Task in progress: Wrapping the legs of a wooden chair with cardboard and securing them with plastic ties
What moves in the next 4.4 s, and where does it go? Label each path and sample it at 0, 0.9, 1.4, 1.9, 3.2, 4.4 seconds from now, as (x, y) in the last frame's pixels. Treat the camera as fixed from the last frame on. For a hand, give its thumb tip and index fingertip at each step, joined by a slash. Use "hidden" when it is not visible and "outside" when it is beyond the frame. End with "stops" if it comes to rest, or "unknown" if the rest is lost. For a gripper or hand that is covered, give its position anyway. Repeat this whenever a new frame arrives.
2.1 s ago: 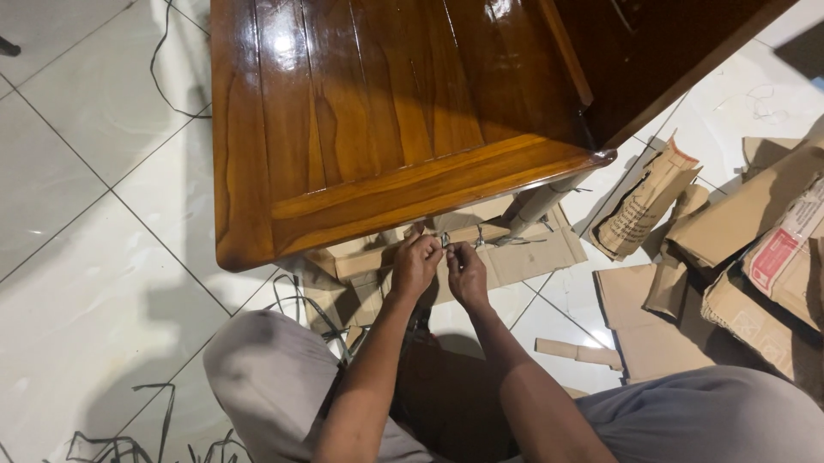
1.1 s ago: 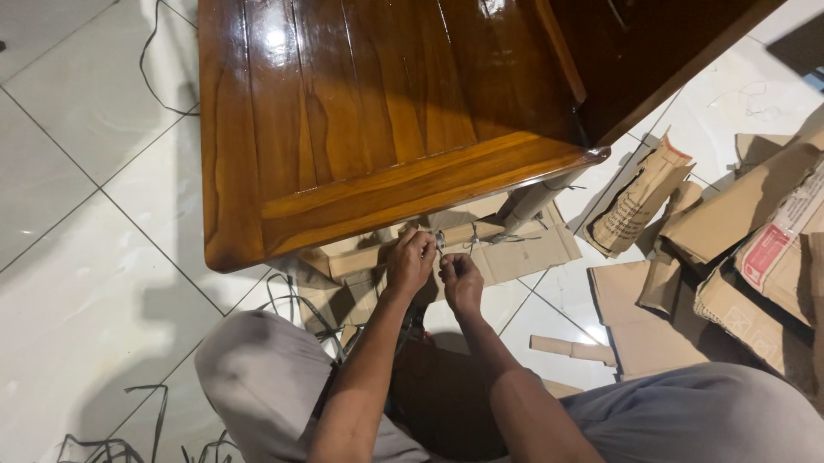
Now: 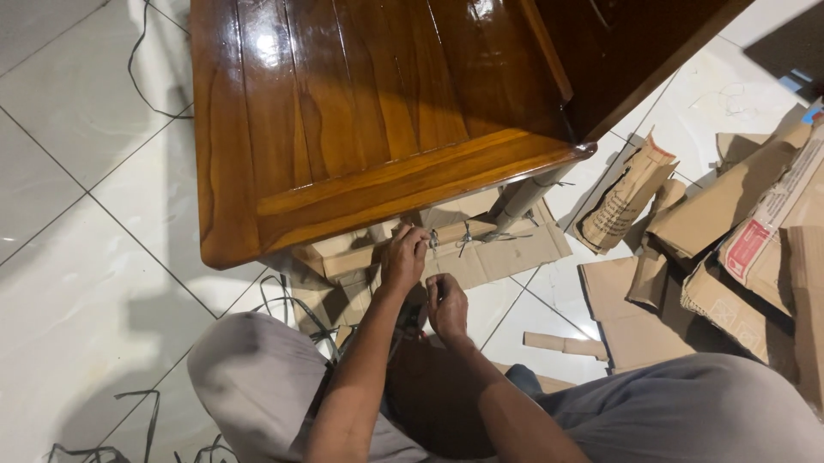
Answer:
black plastic tie (short ends): (433, 240) (435, 261) stops
left hand: (423, 243)/(427, 240) (380, 279)/(385, 278) (328, 340)/(330, 336) (282, 374)/(282, 367) (168, 452)/(177, 429) (271, 404)/(284, 413)
right hand: (431, 281)/(431, 285) (405, 306)/(408, 303) (363, 332)/(366, 326) (315, 371)/(320, 363) (303, 401)/(308, 393) (258, 398)/(277, 383)

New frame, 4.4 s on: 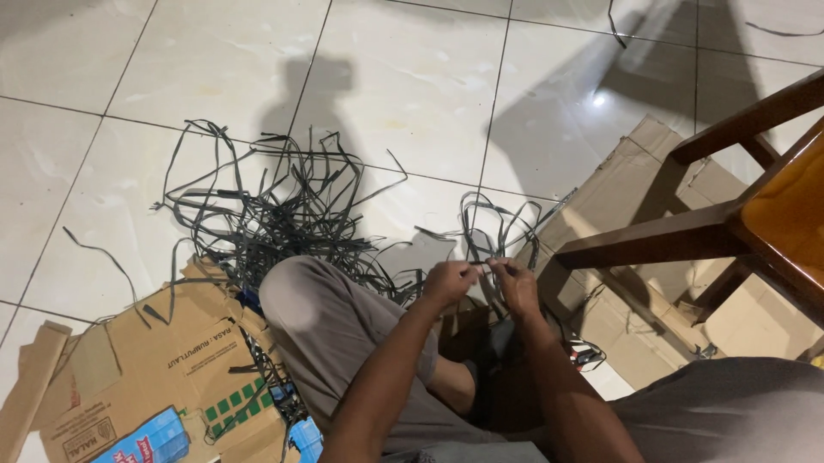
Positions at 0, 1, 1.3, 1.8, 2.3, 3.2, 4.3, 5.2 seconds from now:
black plastic tie (bent tip): (385, 188) (385, 188) (385, 188) (395, 192) (510, 260) (541, 277) (645, 382) (642, 342)
black plastic tie (curled): (438, 237) (411, 228) (406, 208) (425, 203) (425, 203) (425, 203) hidden hidden
left hand: (475, 272)/(470, 286) (439, 225)/(439, 224) (424, 229)/(419, 230) (399, 222)/(388, 203) (521, 263)/(529, 244) (500, 292)/(502, 287) (642, 344)/(663, 335) (638, 321)/(651, 312)
right hand: (486, 262)/(491, 266) (524, 274)/(517, 281) (491, 276)/(490, 287) (495, 300)/(494, 302) (518, 288)/(513, 294) (573, 265)/(566, 262) (637, 391)/(636, 400) (635, 348)/(629, 353)

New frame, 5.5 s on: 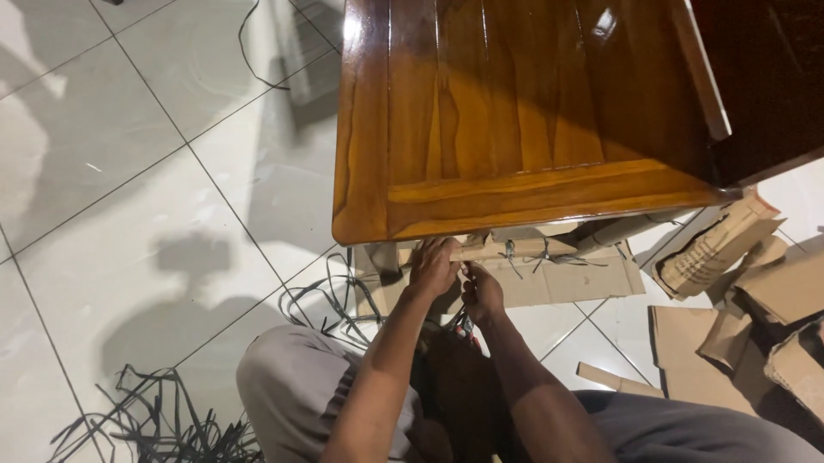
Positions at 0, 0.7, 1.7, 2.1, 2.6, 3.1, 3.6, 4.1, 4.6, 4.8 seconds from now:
black plastic tie (bent tip): (463, 266) (462, 266) (463, 244) (463, 248) (465, 247) (461, 258) stops
left hand: (457, 263)/(456, 249) (464, 255)/(456, 264) (458, 244)/(455, 250) (455, 255)/(457, 255) (457, 245)/(455, 244) (455, 245)/(456, 244) (457, 244)/(456, 245) (457, 244)/(454, 248) (457, 267)/(458, 267) (455, 264)/(454, 266)
right hand: (473, 264)/(466, 260) (464, 258)/(464, 264) (467, 250)/(470, 253) (469, 224)/(469, 233) (505, 242)/(481, 262) (468, 263)/(468, 249) (468, 262)/(469, 248) (460, 267)/(459, 273) (463, 272)/(458, 281) (461, 274)/(457, 284)

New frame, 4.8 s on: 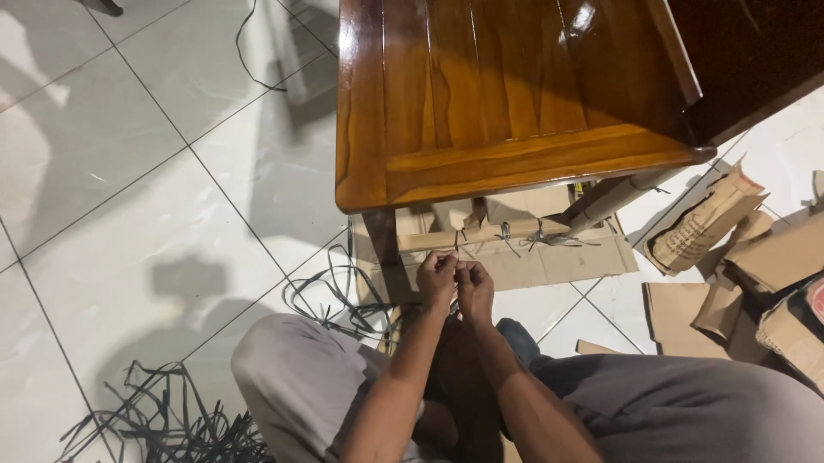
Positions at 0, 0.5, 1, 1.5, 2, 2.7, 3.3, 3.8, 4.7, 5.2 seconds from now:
left hand: (453, 253)/(452, 255) (455, 259)/(457, 260) (453, 271)/(457, 266) (448, 266)/(452, 267) (455, 252)/(454, 251) (460, 246)/(455, 246) (449, 262)/(456, 246) (440, 237)/(442, 237) (442, 234)/(444, 230) (451, 245)/(449, 242)
right hand: (459, 261)/(455, 271) (472, 261)/(469, 268) (456, 253)/(457, 258) (460, 259)/(454, 259) (458, 257)/(453, 260) (461, 255)/(467, 257) (458, 258)/(454, 260) (457, 256)/(456, 261) (455, 269)/(457, 258) (455, 252)/(453, 249)

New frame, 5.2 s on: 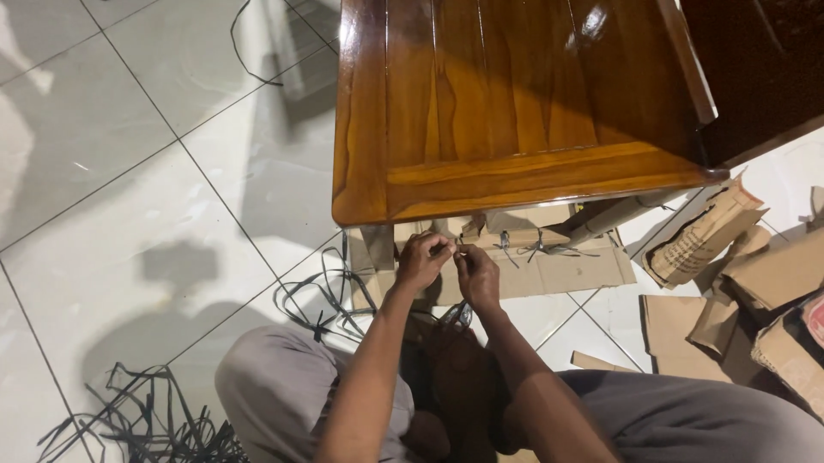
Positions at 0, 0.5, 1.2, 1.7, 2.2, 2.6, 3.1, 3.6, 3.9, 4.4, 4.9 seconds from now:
left hand: (452, 250)/(449, 247) (449, 252)/(452, 244) (450, 248)/(449, 245) (450, 247)/(452, 248) (450, 247)/(451, 247) (450, 246)/(453, 245) (449, 247)/(452, 247) (444, 237)/(447, 237) (442, 240)/(447, 238) (428, 252)/(443, 238) (398, 309)/(401, 304)
right hand: (455, 257)/(454, 254) (457, 250)/(457, 252) (458, 246)/(458, 247) (458, 247)/(464, 248) (458, 252)/(460, 249) (461, 246)/(457, 249) (458, 248)/(456, 252) (462, 262)/(457, 268) (463, 281)/(459, 284) (460, 299)/(459, 305) (422, 315)/(421, 314)

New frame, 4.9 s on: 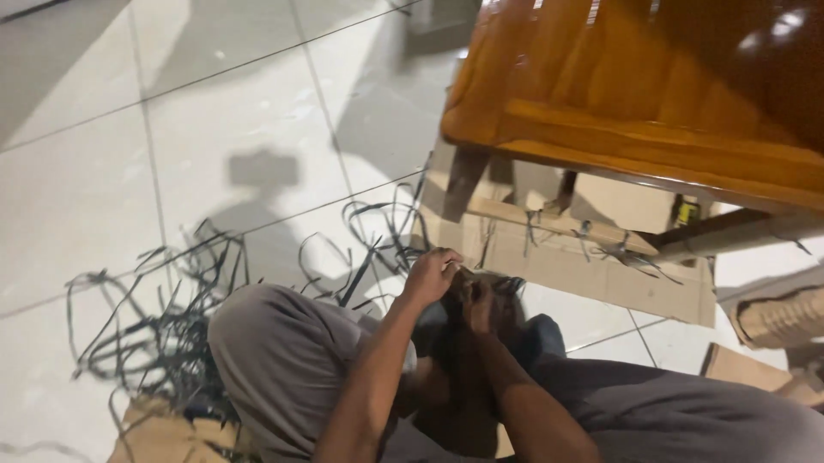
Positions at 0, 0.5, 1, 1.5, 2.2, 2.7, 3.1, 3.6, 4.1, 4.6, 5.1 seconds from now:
black plastic tie (curled): (313, 242) (313, 242) (295, 237) (307, 233) (339, 246) (317, 251) (405, 266) (450, 256) (490, 253) (490, 246) (486, 230)
left hand: (456, 266)/(461, 262) (370, 292)/(371, 286) (327, 281)/(318, 271) (326, 259)/(318, 253) (373, 256)/(365, 254) (349, 254)/(343, 252) (413, 267)/(409, 262) (450, 293)/(448, 290) (477, 249)/(484, 232) (483, 224)/(489, 203) (484, 231)/(489, 219)
right hand: (473, 285)/(472, 284) (431, 276)/(431, 276) (420, 281)/(426, 281) (417, 277)/(423, 279) (386, 276)/(391, 282) (425, 261)/(426, 255) (418, 249)/(420, 242) (462, 246)/(451, 248) (506, 263)/(508, 260) (500, 258)/(497, 255) (488, 228)/(485, 231)

